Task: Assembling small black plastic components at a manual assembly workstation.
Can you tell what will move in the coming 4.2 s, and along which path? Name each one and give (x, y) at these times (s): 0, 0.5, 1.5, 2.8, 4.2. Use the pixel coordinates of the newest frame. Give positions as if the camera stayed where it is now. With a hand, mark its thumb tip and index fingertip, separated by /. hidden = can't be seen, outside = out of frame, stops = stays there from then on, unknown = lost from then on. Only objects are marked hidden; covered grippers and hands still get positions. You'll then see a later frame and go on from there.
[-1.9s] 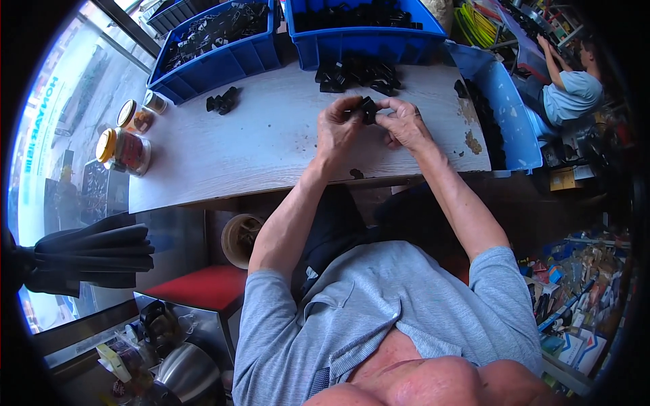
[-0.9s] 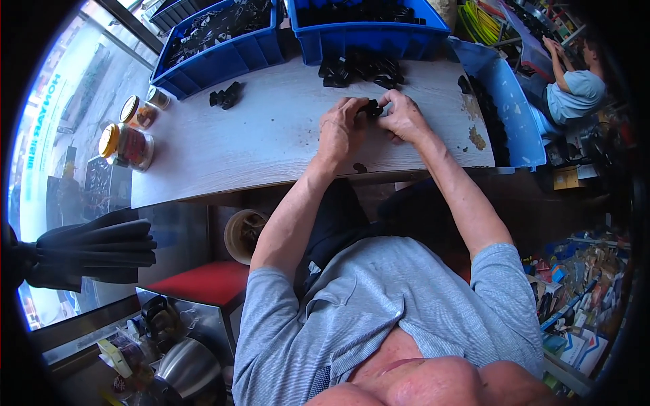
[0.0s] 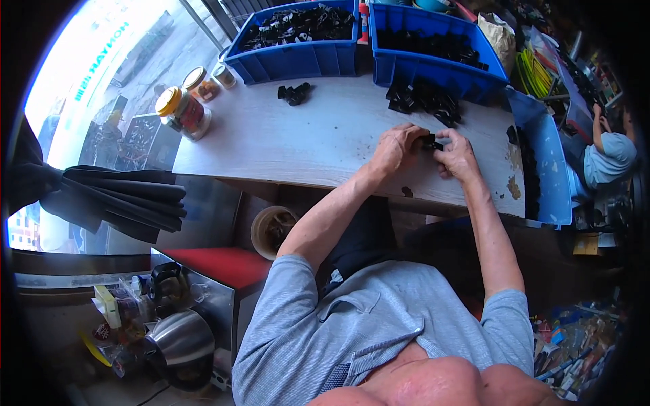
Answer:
black plastic clip with wire handle: (432, 143) (440, 146) (500, 130) (505, 135) (505, 135)
small black plastic cap: (302, 95) (302, 95) (335, 109) (405, 128) hidden
black plastic clip with wire handle: hidden hidden hidden (414, 128) (473, 124)
left hand: (418, 141)/(427, 133) (425, 154)/(439, 141) (334, 119)/(339, 112) (402, 125)/(403, 114) (298, 102)/(292, 97)
right hand: (434, 150)/(435, 139) (436, 153)/(434, 142) (495, 132)/(500, 132) (415, 136)/(416, 135) (471, 133)/(474, 133)

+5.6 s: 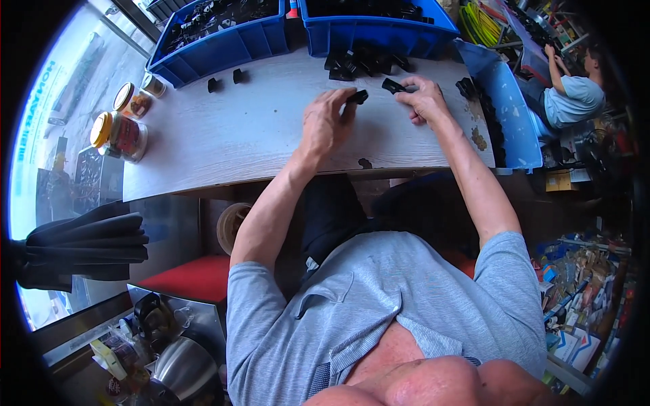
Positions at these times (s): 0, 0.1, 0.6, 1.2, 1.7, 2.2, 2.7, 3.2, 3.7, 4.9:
small black plastic cap: (359, 97) (372, 91) hidden hidden hidden hidden hidden hidden hidden hidden
black plastic clip with wire handle: (392, 86) (389, 91) (399, 99) (398, 93) hidden hidden hidden hidden hidden hidden
small black plastic cap: (238, 76) (238, 76) (238, 76) (238, 76) (263, 83) (288, 86) (313, 105) (315, 104) (356, 107) (387, 102)
black plastic clip with wire handle: hidden hidden hidden hidden (400, 64) (400, 63) (403, 86) (398, 91) (389, 102) (396, 101)
left hand: (349, 104)/(350, 89) (365, 96)/(370, 82) (381, 103)/(398, 92) (298, 83)/(312, 63) (267, 100)/(274, 84) (283, 100)/(293, 84) (303, 117)/(310, 98) (306, 116)/(310, 99) (344, 117)/(351, 101) (378, 100)/(390, 91)
right hand: (398, 95)/(402, 84) (396, 101)/(395, 89) (397, 107)/(393, 98) (404, 101)/(407, 96) (442, 79)/(445, 79) (404, 67)/(409, 65) (412, 75)/(415, 69) (396, 87)/(402, 82) (398, 106)/(397, 90) (397, 108)/(392, 96)

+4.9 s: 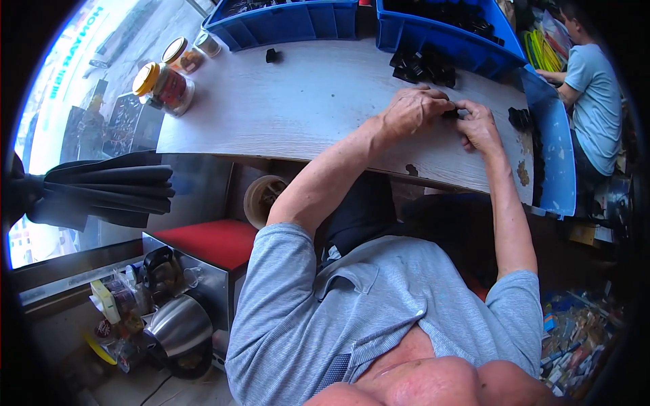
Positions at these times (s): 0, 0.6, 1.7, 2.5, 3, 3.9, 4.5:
black plastic clip with wire handle: (454, 114) (457, 113) (475, 93) (514, 113) stops
small black plastic cap: (271, 56) (271, 56) hidden hidden (390, 100) (433, 101) hidden
black plastic clip with wire handle: hidden hidden (447, 77) (447, 77) (446, 82) (439, 107) (440, 112)
left hand: (437, 108)/(451, 103) (434, 119)/(452, 106) (311, 89)/(330, 67) (373, 99)/(383, 82) (377, 107)/(389, 89) (421, 101)/(430, 91) (418, 111)/(440, 102)
right hand: (453, 120)/(450, 107) (452, 120)/(449, 108) (473, 99)/(476, 98) (460, 89)/(462, 70) (451, 87)/(452, 79) (439, 116)/(442, 104) (440, 118)/(436, 106)

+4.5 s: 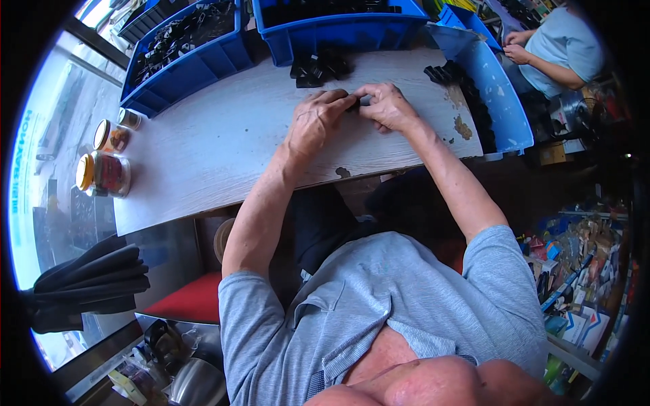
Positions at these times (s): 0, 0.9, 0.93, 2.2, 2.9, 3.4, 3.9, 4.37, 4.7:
left hand: (335, 112)/(352, 94) (331, 103)/(325, 73) (330, 102)/(320, 72) (332, 105)/(325, 81) (224, 40)/(196, 23) (213, 26)/(196, 11) (198, 32)/(185, 22) (196, 34)/(187, 23) (193, 30)/(188, 20)
right hand: (360, 109)/(352, 98) (452, 70)/(455, 75) (452, 70)/(454, 76) (432, 79)/(433, 79) (439, 80)/(440, 81) (445, 84)/(447, 87) stops

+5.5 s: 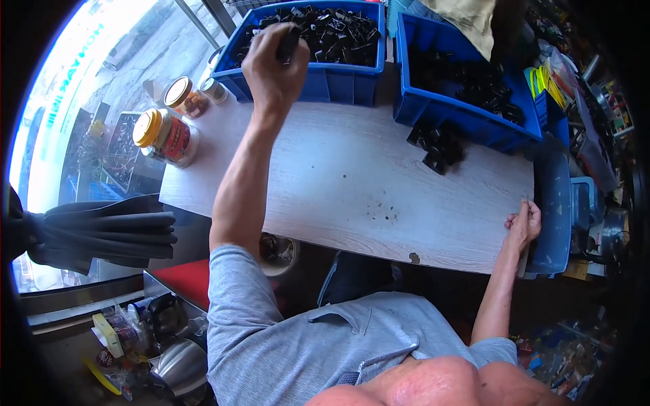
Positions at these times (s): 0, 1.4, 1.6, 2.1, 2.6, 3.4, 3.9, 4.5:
handful of black plastic parts: (287, 46) (313, 118) stops
handful of black plastic parts: hidden hidden hidden (343, 29) (341, 31) (312, 25) (301, 109) (280, 117)
left hand: (301, 40)/(292, 26) (368, 46)/(369, 14) (362, 44)/(359, 15) (342, 38)/(342, 16) (339, 37)/(337, 23) (317, 19)/(313, 8) (308, 107)/(302, 94) (310, 56)/(293, 33)

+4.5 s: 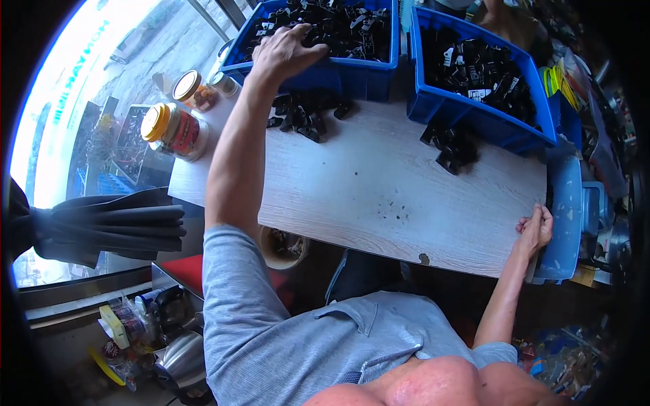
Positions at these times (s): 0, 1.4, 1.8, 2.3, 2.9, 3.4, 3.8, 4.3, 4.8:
handful of black plastic parts: hidden (339, 30) (336, 29) (314, 12) (303, 96) hidden hidden hidden hidden
left hand: (323, 50)/(305, 27) (337, 39)/(339, 21) (338, 35)/(339, 20) (319, 9)/(312, 7) (315, 87)/(300, 70) (335, 58)/(313, 30) (380, 50)/(375, 15) (363, 42)/(363, 19) (366, 31)/(359, 18)

